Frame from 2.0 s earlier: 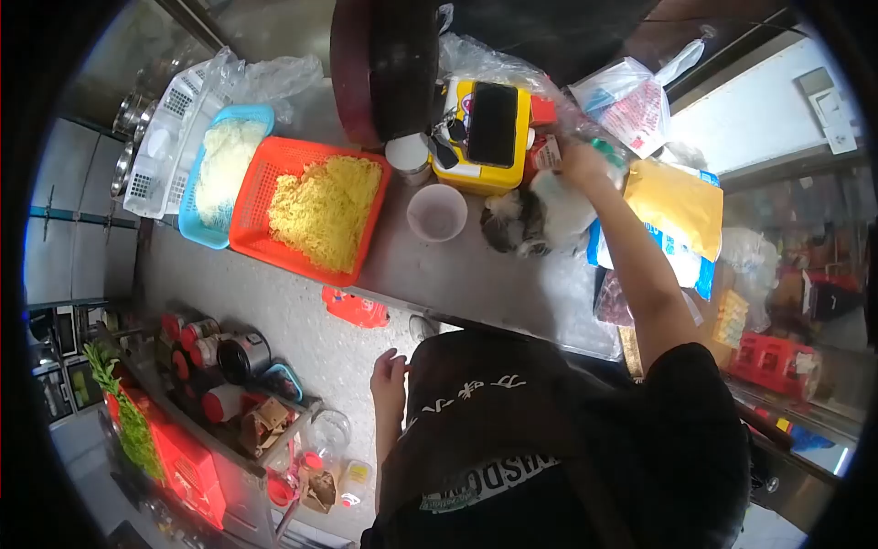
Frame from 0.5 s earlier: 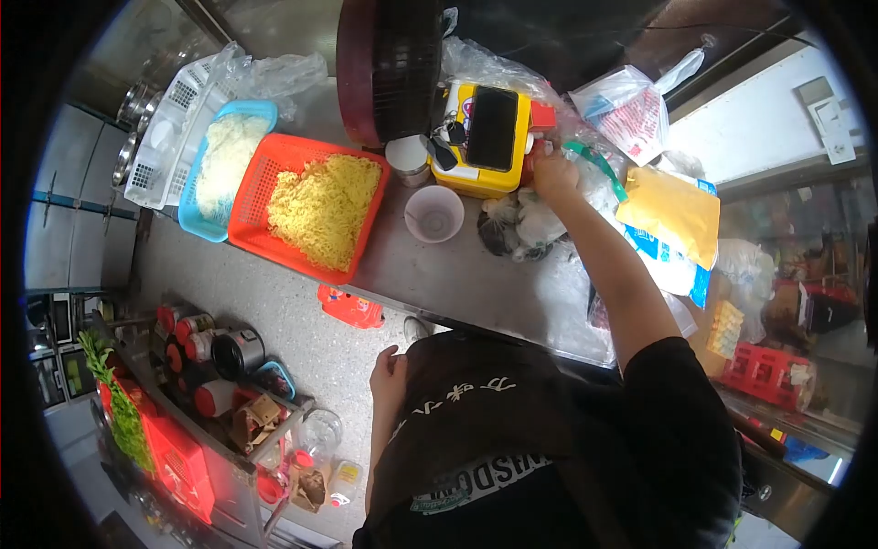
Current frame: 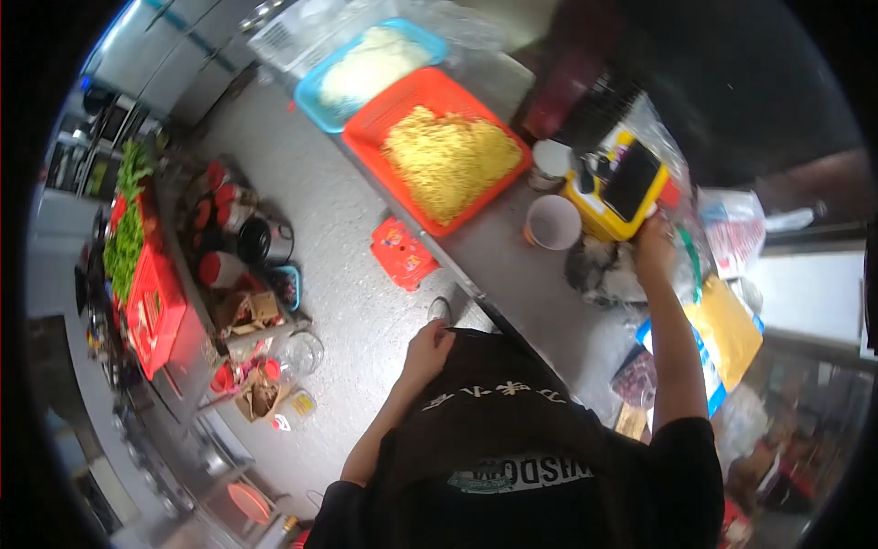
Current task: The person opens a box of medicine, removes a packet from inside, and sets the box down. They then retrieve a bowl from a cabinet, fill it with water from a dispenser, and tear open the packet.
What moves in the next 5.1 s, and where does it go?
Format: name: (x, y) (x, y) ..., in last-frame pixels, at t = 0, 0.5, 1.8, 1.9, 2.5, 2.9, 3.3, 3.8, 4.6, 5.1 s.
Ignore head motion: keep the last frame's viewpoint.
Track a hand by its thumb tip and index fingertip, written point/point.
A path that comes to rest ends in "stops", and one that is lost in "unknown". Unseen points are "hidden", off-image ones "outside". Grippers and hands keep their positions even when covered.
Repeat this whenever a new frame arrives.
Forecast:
red and white medicine box: (650, 222) (678, 238) (567, 324) (567, 327) (571, 316) (566, 314) (575, 300) (562, 293) (537, 282) (564, 294)
small stack of pink and red medicine packets: hidden hidden hidden hidden hidden (561, 316) (559, 306) (549, 298) (531, 285) (555, 295)
small crumpled white tissue: hidden hidden (615, 345) (613, 348) hidden hidden hidden hidden hidden (640, 359)
left hand: (451, 336)/(445, 324) (476, 314)/(484, 302) (543, 340)/(549, 270) (544, 341)/(553, 272) (557, 350)/(562, 281) (555, 340)/(547, 274) (557, 334)/(538, 263) (548, 328)/(538, 274) (543, 325)/(492, 246) (560, 335)/(521, 255)
right hand: (647, 235)/(654, 224) (691, 272)/(706, 244) (598, 347)/(601, 310) (593, 353)/(604, 310) (584, 332)/(605, 298) (597, 337)/(605, 304) (614, 323)/(611, 309) (561, 323)/(577, 317) (620, 363)/(619, 365) (629, 348)/(634, 342)

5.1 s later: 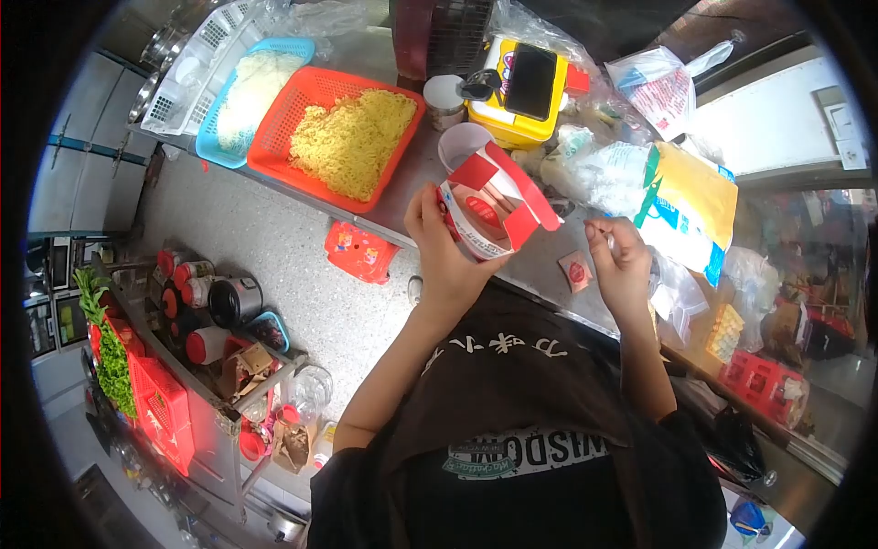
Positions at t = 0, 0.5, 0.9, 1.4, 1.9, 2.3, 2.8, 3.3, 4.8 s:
red and white medicine box: (490, 205) (493, 218) (510, 231) (512, 239) (516, 242) (519, 233) (508, 229) (495, 237) (573, 275)
small stack of pink and red medicine packets: (483, 210) (490, 219) hidden hidden hidden hidden hidden (527, 233) (529, 241)
small crumpled white tissue: (608, 240) (568, 230) (566, 247) (567, 232) (571, 226) (574, 221) (569, 231) (563, 242) hidden
left hand: (510, 250)/(427, 185) (502, 260)/(451, 191) (523, 274)/(492, 195) (523, 275)/(510, 202) (525, 279)/(519, 207) (527, 271)/(513, 199) (515, 263)/(519, 201) (497, 270)/(491, 209) (523, 272)/(519, 239)
right hand: (590, 234)/(593, 227) (543, 224)/(556, 208) (545, 236)/(539, 213) (541, 222)/(538, 217) (538, 230)/(547, 229) (558, 217)/(562, 199) (532, 233)/(531, 221) (540, 237)/(531, 225) (586, 100)/(596, 99)

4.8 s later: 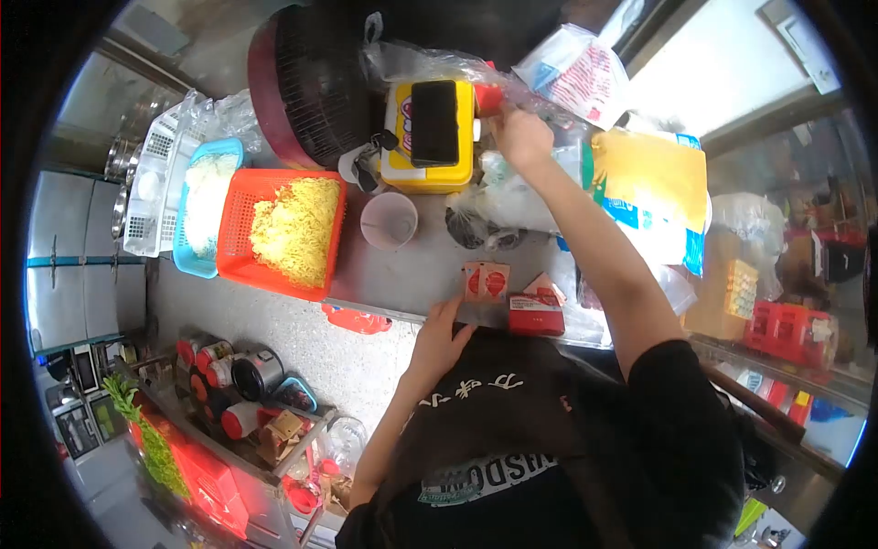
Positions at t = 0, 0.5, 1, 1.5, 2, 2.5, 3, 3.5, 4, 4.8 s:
red and white medicine box: (488, 97) (505, 99) (484, 287) (420, 340) (416, 333) (421, 319) (465, 282) (485, 275) (516, 117) (493, 136)
small stack of pink and red medicine packets: (486, 281) (486, 281) (486, 281) (486, 281) (479, 288) (473, 254) (482, 247) hidden hidden hidden
small crumpled white tissue: hidden hidden (531, 309) (466, 342) (481, 293) (494, 247) (506, 265) (510, 270) hidden hidden
left hand: (471, 328)/(460, 296) (447, 331)/(430, 306) (494, 323)/(445, 252) (432, 367)/(392, 319) (430, 357)/(381, 316) (437, 347)/(384, 302) (465, 322)/(421, 248) (487, 314)/(460, 237) (468, 315)/(450, 276) (517, 327)/(518, 290)
right hand: (494, 123)/(507, 116) (516, 94)/(527, 104) (500, 317)/(509, 281) (447, 352)/(450, 332) (479, 288)/(471, 283) (490, 256)/(484, 244) (480, 272)/(477, 254) (488, 288)/(489, 255) (516, 100)/(516, 107) (505, 126)/(522, 116)

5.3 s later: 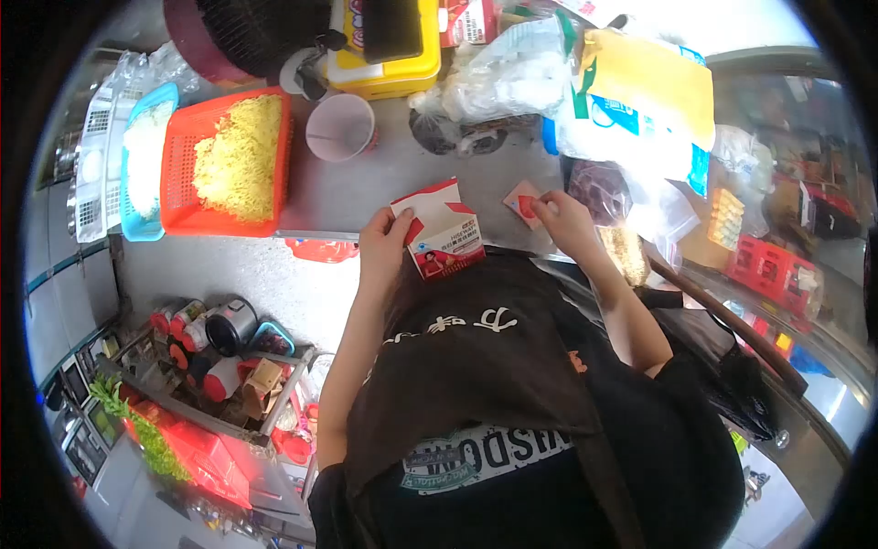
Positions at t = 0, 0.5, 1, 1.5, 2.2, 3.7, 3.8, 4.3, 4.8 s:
red and white medicine box: (442, 233) (444, 275) (440, 251) (446, 224) (498, 172) (569, 248) (573, 253) (575, 273) (577, 275)
small crumpled white tissue: (551, 207) (439, 236) hidden hidden hidden hidden hidden hidden hidden
left hand: (410, 212)/(412, 221) (428, 219)/(435, 220) (436, 272)/(416, 225) (435, 242)/(413, 198) (434, 160)/(456, 147) (525, 189)/(535, 186) (527, 193)/(538, 188) (524, 210)/(536, 200) (521, 203)/(537, 188)
right hand: (537, 206)/(545, 200) (447, 251)/(449, 233) (487, 223)/(495, 196) (463, 219)/(465, 191) (548, 150)/(533, 139) (628, 250)/(623, 223) (630, 254)/(625, 226) (633, 281)/(629, 251) (636, 283)/(629, 258)

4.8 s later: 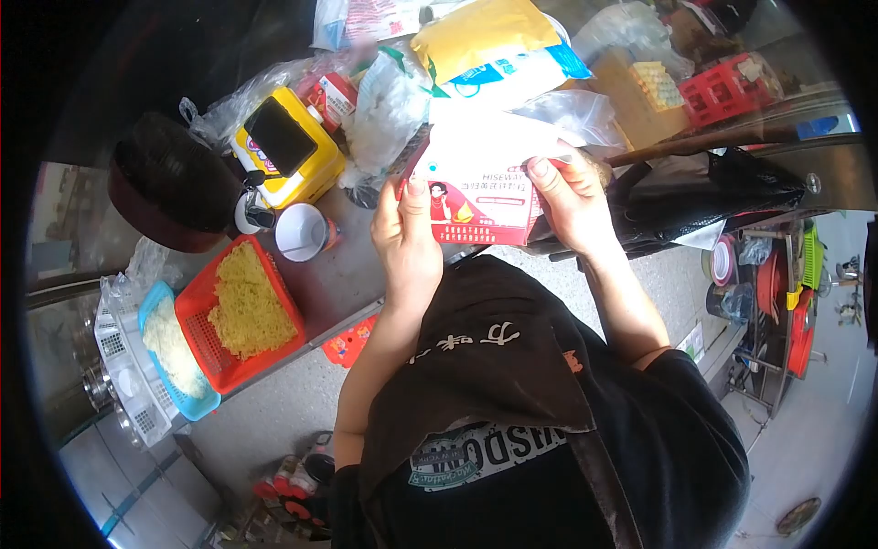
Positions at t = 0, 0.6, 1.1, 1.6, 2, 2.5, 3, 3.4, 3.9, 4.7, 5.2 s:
red and white medicine box: (479, 192) (490, 190) (486, 196) (481, 192) (483, 190) (478, 199) (470, 200) (471, 198) (464, 200) (442, 190) (436, 186)
left hand: (407, 181)/(421, 167) (422, 172)/(440, 165) (420, 181)/(435, 170) (413, 177)/(431, 170) (415, 175)/(434, 171) (411, 189)/(426, 171) (402, 194)/(417, 178) (404, 192)/(419, 177) (395, 195)/(410, 179) (427, 232)/(412, 204) (425, 229)/(404, 202)
right hand: (534, 164)/(517, 155) (545, 164)/(529, 156) (541, 170)/(526, 161) (535, 163)/(517, 155) (536, 163)/(521, 155) (531, 170)/(516, 161) (524, 168)/(506, 156) (524, 167)/(507, 153) (516, 168)/(499, 156) (501, 157)/(481, 145) (481, 206)/(471, 172)

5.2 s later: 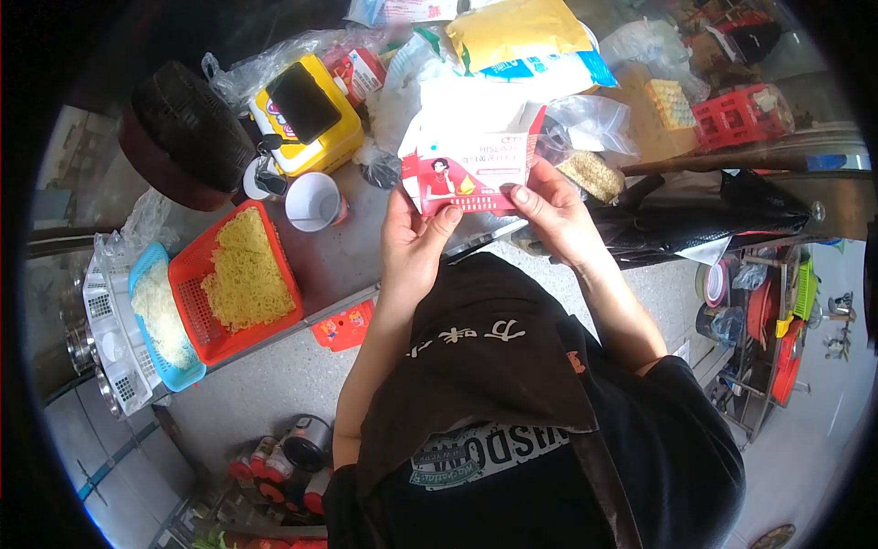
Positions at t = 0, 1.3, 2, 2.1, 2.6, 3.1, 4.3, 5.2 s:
red and white medicine box: (471, 165) (437, 264) (447, 282) (462, 297) (571, 355) (663, 391) (769, 338) hidden
pink and red medicine packet: hidden (491, 182) (497, 226) (505, 253) (615, 382) (674, 415) hidden (741, 363)
left hand: (456, 206)/(437, 176) (415, 272)/(413, 256) (419, 287)/(414, 271) (437, 298)/(427, 271) (589, 359)/(593, 339) (687, 387)/(682, 385) (741, 329)/(736, 324) (744, 363)/(736, 356)
right hand: (515, 189)/(503, 158) (494, 198)/(506, 176) (503, 233)/(504, 222) (512, 269)/(507, 258) (616, 377)/(608, 369) (675, 411)/(674, 407) (761, 343)/(761, 345) (746, 354)/(741, 358)

